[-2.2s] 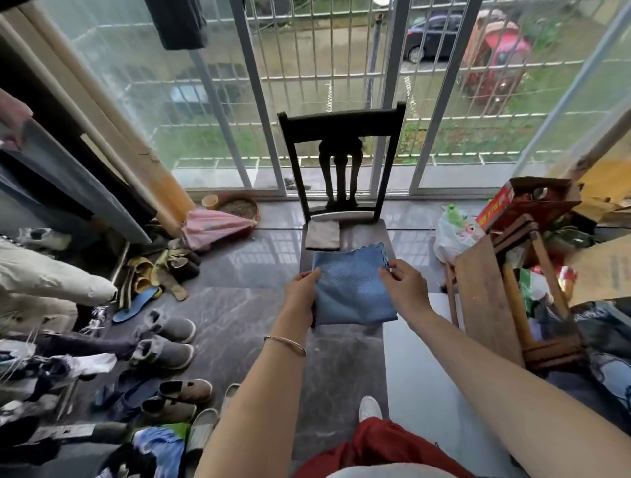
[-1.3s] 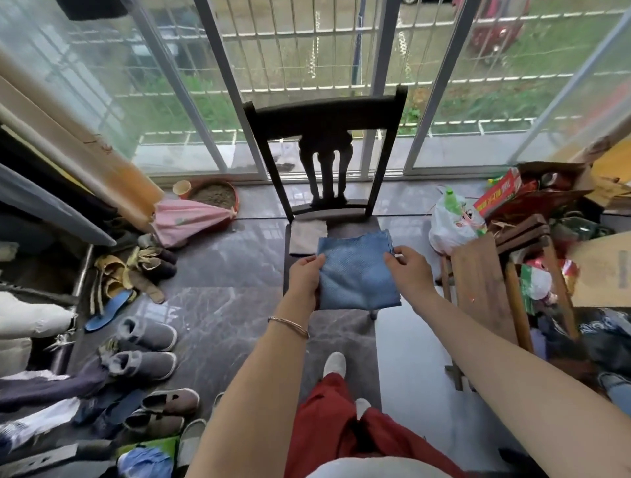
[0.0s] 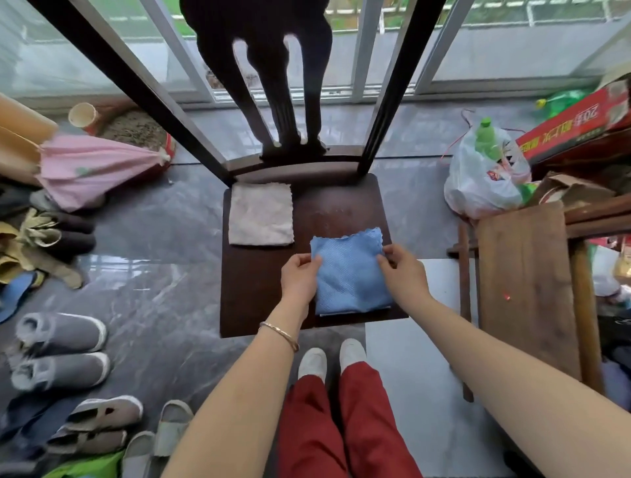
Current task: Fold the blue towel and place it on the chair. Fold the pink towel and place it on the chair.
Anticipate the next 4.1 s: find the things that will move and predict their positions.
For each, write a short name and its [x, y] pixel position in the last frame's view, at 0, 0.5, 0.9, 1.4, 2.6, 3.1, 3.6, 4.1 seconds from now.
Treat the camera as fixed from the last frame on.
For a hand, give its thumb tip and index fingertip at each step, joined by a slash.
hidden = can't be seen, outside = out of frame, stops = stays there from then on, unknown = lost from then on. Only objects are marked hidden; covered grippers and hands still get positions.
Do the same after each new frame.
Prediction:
blue towel: [351, 273] [351, 275] [349, 277] [349, 277] [365, 292] stops
left hand: [319, 255]/[317, 256] [320, 259]/[318, 260] [319, 263]/[315, 267] [333, 282]/[314, 272] [323, 267]/[316, 245] [361, 247]/[370, 205] [586, 332]/[573, 263] unknown
right hand: [380, 255]/[379, 251] [379, 259]/[379, 259] [375, 260]/[377, 260] [362, 274]/[380, 261] [377, 260]/[384, 230] [418, 273]/[438, 214] outside unknown

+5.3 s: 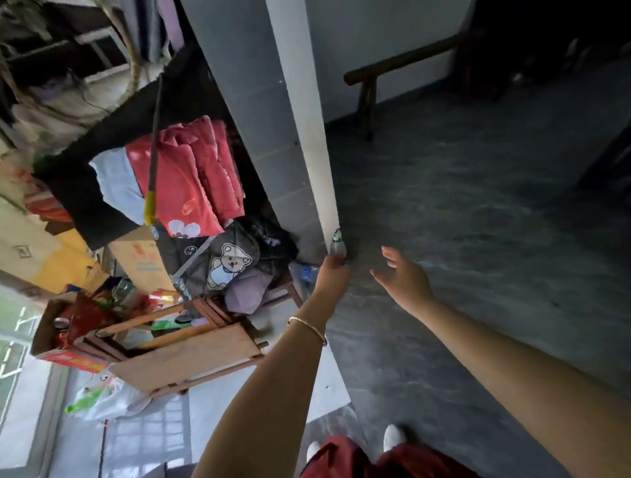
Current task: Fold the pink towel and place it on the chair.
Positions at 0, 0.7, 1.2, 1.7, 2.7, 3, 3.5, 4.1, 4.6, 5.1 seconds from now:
left hand: [350, 268]/[349, 258] [495, 227]/[500, 219] [568, 174]/[565, 168] [612, 157]/[612, 151] outside outside outside outside outside outside
right hand: [370, 270]/[382, 245] [528, 231]/[545, 217] [594, 173]/[620, 169] outside outside outside outside outside outside outside

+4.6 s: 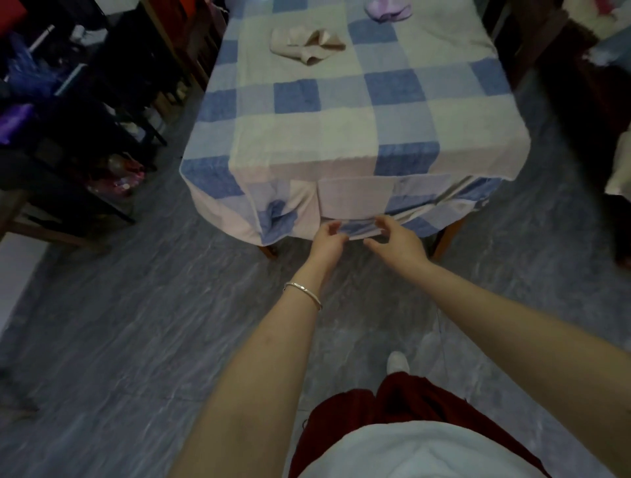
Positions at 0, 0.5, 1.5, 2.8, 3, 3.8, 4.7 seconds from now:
left hand: [344, 239]/[338, 226] [387, 175]/[380, 166] [417, 87]/[407, 85] [479, 48]/[463, 50] [473, 39]/[457, 44] [456, 25]/[440, 31] [459, 6]/[442, 14]
right hand: [364, 238]/[374, 217] [407, 178]/[415, 159] [425, 87]/[431, 75] [491, 25]/[481, 16] [483, 19]/[471, 10] outside outside

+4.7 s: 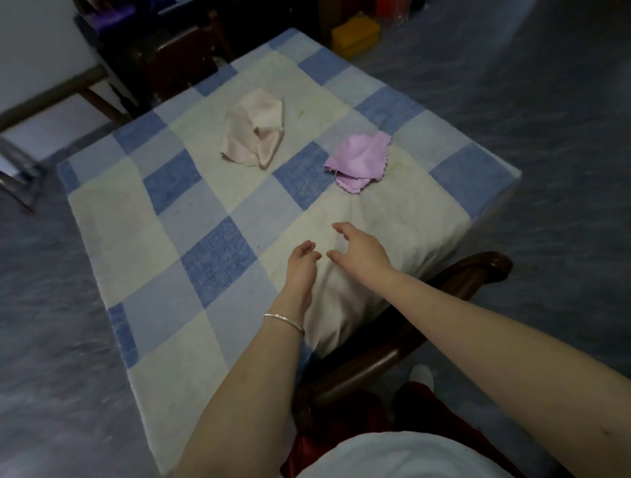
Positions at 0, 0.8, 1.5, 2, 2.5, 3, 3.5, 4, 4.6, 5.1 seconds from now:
left hand: [317, 258]/[311, 243] [369, 229]/[355, 218] [390, 184]/[376, 177] [389, 160]/[377, 163] [387, 151]/[379, 154] [398, 136]/[381, 141] [415, 130]/[421, 113] [409, 119]/[415, 103] unknown
right hand: [328, 250]/[334, 222] [391, 219]/[388, 192] [416, 173]/[407, 153] [412, 149]/[399, 133] [404, 135]/[390, 129] [422, 113]/[397, 109] [428, 101]/[403, 99] [413, 92]/[390, 90] [375, 99]/[350, 102] [380, 118]/[357, 127]

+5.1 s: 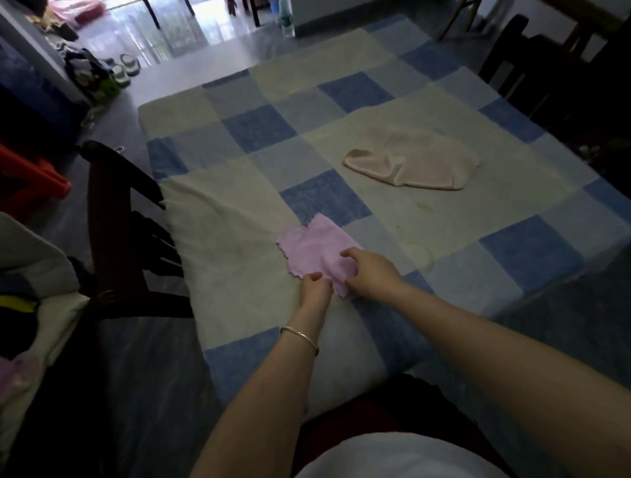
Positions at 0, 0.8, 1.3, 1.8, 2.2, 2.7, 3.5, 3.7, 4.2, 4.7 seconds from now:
pink towel: [319, 251] [318, 249] [314, 244] [318, 255] [311, 257] [305, 245] [309, 238] [301, 241] [293, 212] [323, 264]
right hand: [343, 277]/[340, 250] [350, 295]/[347, 286] [338, 261]/[336, 264] [340, 245]/[320, 243] [317, 217]/[305, 216] [311, 215]/[315, 220] [312, 187]/[311, 199] [318, 203]/[312, 192] [317, 186]/[312, 177] [347, 256]/[344, 253]

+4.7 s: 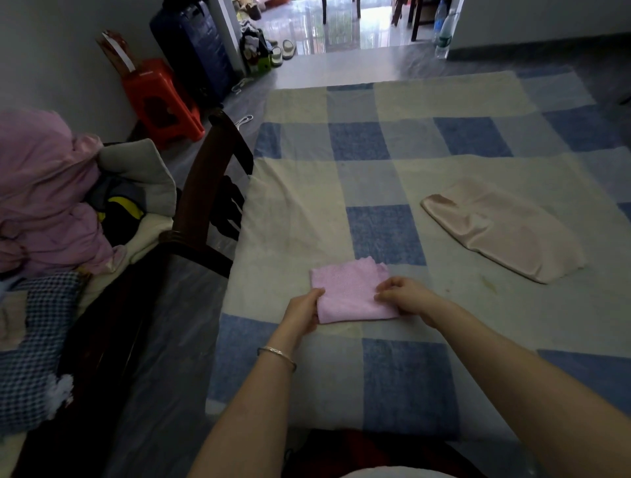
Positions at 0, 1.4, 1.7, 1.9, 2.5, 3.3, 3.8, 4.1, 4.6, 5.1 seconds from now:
pink towel: [353, 292] [355, 298] [360, 298] [361, 299] [357, 295] [357, 297] [361, 279] [364, 278] [321, 289] [179, 339]
left hand: [323, 290]/[325, 300] [319, 279]/[315, 286] [325, 279]/[326, 284] [329, 282]/[329, 289] [318, 272]/[317, 281] [333, 290]/[323, 294] [328, 268]/[325, 273] [329, 271]/[330, 275] [283, 289]/[283, 290] [135, 345]/[142, 341]
right hand: [374, 296]/[375, 292] [373, 273]/[379, 270] [384, 284]/[387, 283] [390, 290]/[394, 288] [379, 277]/[386, 277] [374, 290]/[383, 294] [379, 269]/[382, 266] [387, 263]/[386, 263] [345, 268]/[346, 273] [199, 317]/[202, 316]

